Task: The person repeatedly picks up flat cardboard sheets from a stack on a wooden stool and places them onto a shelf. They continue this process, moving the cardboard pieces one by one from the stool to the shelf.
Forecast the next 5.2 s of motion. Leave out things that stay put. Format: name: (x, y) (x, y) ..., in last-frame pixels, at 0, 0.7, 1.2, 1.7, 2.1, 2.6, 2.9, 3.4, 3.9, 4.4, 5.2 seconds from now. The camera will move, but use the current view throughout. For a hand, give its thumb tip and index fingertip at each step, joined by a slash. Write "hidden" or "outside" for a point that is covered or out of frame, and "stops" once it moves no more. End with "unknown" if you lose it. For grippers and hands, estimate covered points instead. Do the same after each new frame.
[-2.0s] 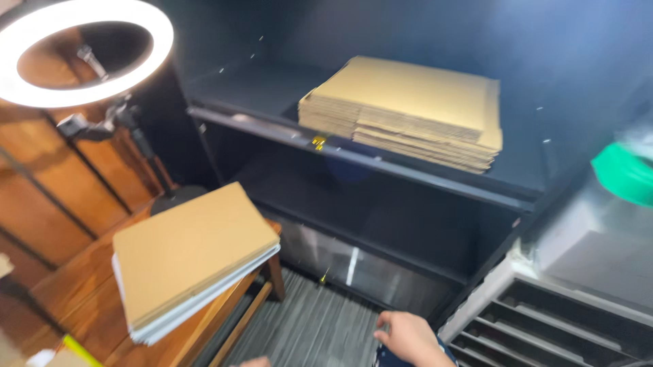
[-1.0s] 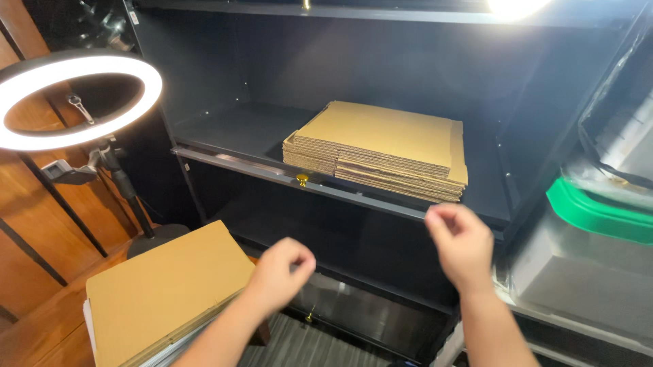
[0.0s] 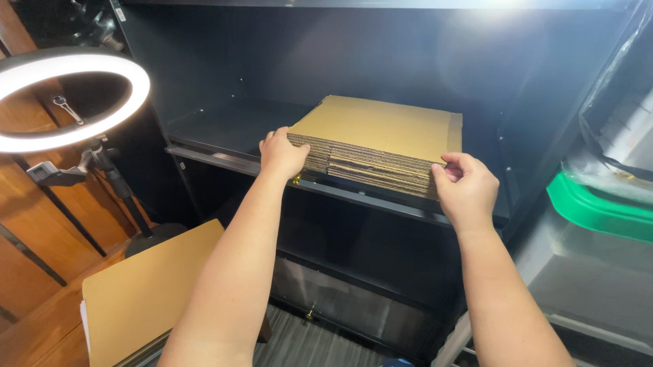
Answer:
flat brown cardboard sheet: (377, 125) (379, 133) (369, 150) (345, 155) (221, 190) (130, 263) (146, 276) (153, 287) (155, 290) (143, 296) (137, 300)
left hand: (308, 146)/(287, 131) (301, 148)/(283, 138) (270, 163)/(268, 164) (248, 174)/(246, 167) (115, 262)/(111, 249) (44, 361)/(29, 354) (75, 354)/(61, 350) (98, 365)/(86, 361) outside/(90, 366) (104, 364)/(83, 357) (136, 361)/(124, 349)
right hand: (437, 170)/(446, 159) (455, 166)/(455, 164) (464, 182)/(468, 184) (439, 188)/(447, 184) (335, 203)/(339, 190) (241, 247)/(246, 237) (242, 259)/(246, 250) (250, 269)/(251, 259) (247, 278)/(253, 266) (237, 285)/(242, 261) (231, 313)/(228, 290)

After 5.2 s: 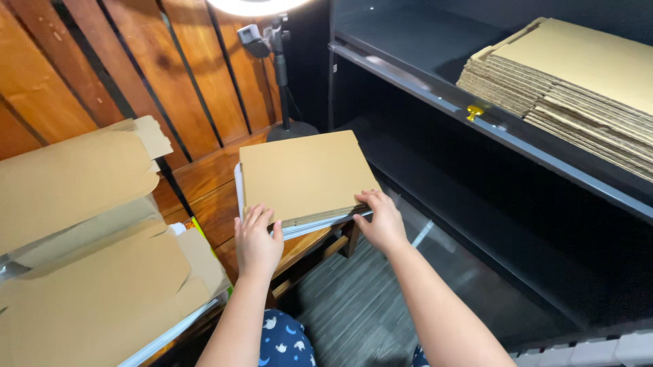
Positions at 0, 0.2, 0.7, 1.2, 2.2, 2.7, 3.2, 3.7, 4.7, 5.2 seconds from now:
flat brown cardboard sheet: (586, 63) (586, 63) (586, 63) (586, 63) (586, 63) outside outside outside outside outside
left hand: (279, 223)/(272, 211) (279, 224)/(273, 211) (279, 226)/(273, 212) (283, 223)/(279, 214) (511, 72)/(504, 53) (525, 81)/(505, 45) (521, 91)/(498, 55) (506, 86)/(495, 54) (483, 82)/(451, 72) (456, 94)/(430, 87)
right hand: (355, 219)/(358, 199) (353, 225)/(357, 199) (353, 236)/(358, 200) (383, 216)/(386, 199) outside outside outside outside outside outside

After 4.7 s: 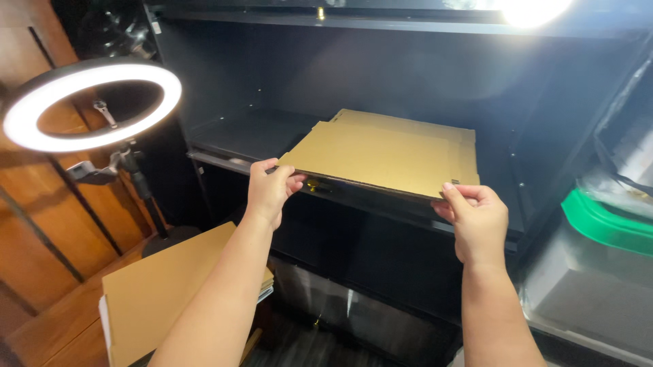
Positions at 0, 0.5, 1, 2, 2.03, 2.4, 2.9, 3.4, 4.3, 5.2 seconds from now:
flat brown cardboard sheet: (375, 156) (364, 164) (348, 167) (171, 229) (169, 231) (158, 248) (171, 261) (179, 277) (174, 285) (175, 284)
left hand: (291, 169)/(274, 164) (272, 183)/(260, 178) (252, 188)/(249, 181) (63, 317)/(53, 304) (63, 319)/(53, 307) (63, 339)/(49, 328) (100, 341)/(85, 332) (118, 353)/(107, 344) (143, 349)/(132, 331) (189, 365)/(174, 322)
right hand: (446, 184)/(455, 187) (437, 190)/(451, 193) (430, 197)/(437, 190) (273, 224)/(281, 213) (271, 225)/(280, 215) (258, 241)/(265, 234) (259, 255)/(262, 245) (263, 268)/(265, 259) (247, 282)/(249, 266) (225, 347)/(214, 303)

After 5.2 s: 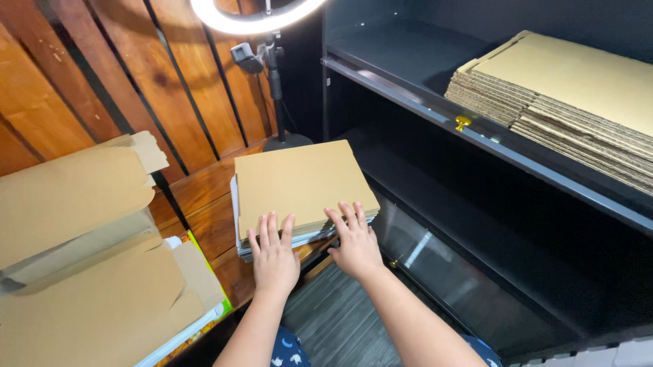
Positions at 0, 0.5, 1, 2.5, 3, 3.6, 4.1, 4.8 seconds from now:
flat brown cardboard sheet: (573, 79) (573, 79) (573, 79) (573, 79) outside outside outside outside
left hand: (296, 255)/(291, 216) (294, 256)/(293, 217) (296, 256)/(291, 220) (515, 90)/(492, 66) (512, 98)/(490, 67) (519, 102)/(493, 69) (510, 95)/(489, 67) (454, 98)/(438, 91)
right hand: (329, 253)/(327, 212) (331, 254)/(329, 212) (342, 241)/(343, 218) outside outside outside outside outside

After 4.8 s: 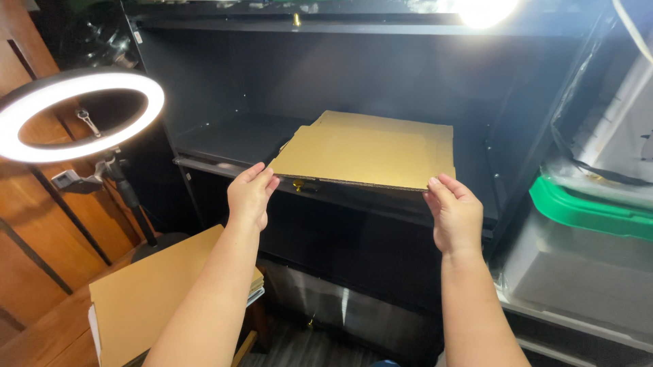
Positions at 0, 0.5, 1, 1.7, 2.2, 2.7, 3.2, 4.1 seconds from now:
flat brown cardboard sheet: (361, 156) (358, 160) (327, 165) (187, 217) (159, 257) (171, 277) (171, 283) (159, 290)
left hand: (270, 169)/(262, 165) (270, 174)/(265, 169) (236, 187)/(233, 181) (88, 282)/(81, 277) (80, 339)/(67, 336) (111, 355)/(95, 352) (122, 362)/(109, 360) (156, 357)/(152, 345)
right hand: (431, 180)/(440, 176) (429, 189)/(436, 183) (405, 190)/(410, 181) (283, 214)/(287, 203) (253, 247)/(256, 236) (255, 267)/(256, 255) (257, 271)/(258, 260) (239, 307)/(233, 290)

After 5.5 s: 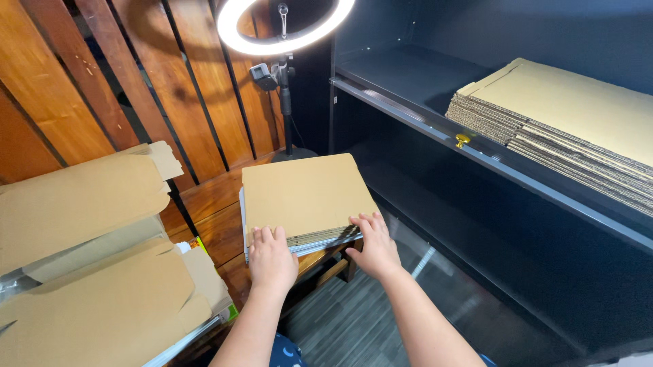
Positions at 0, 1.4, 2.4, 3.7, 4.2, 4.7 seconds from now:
flat brown cardboard sheet: (569, 106) (569, 106) (569, 106) (575, 106) (579, 111) (577, 118)
left hand: (293, 258)/(280, 239) (377, 178)/(367, 172) (511, 117)/(500, 85) (513, 120)/(494, 98) (493, 102)/(478, 90) (475, 103)/(458, 96)
right hand: (347, 253)/(352, 223) (576, 148)/(582, 142) outside outside outside outside

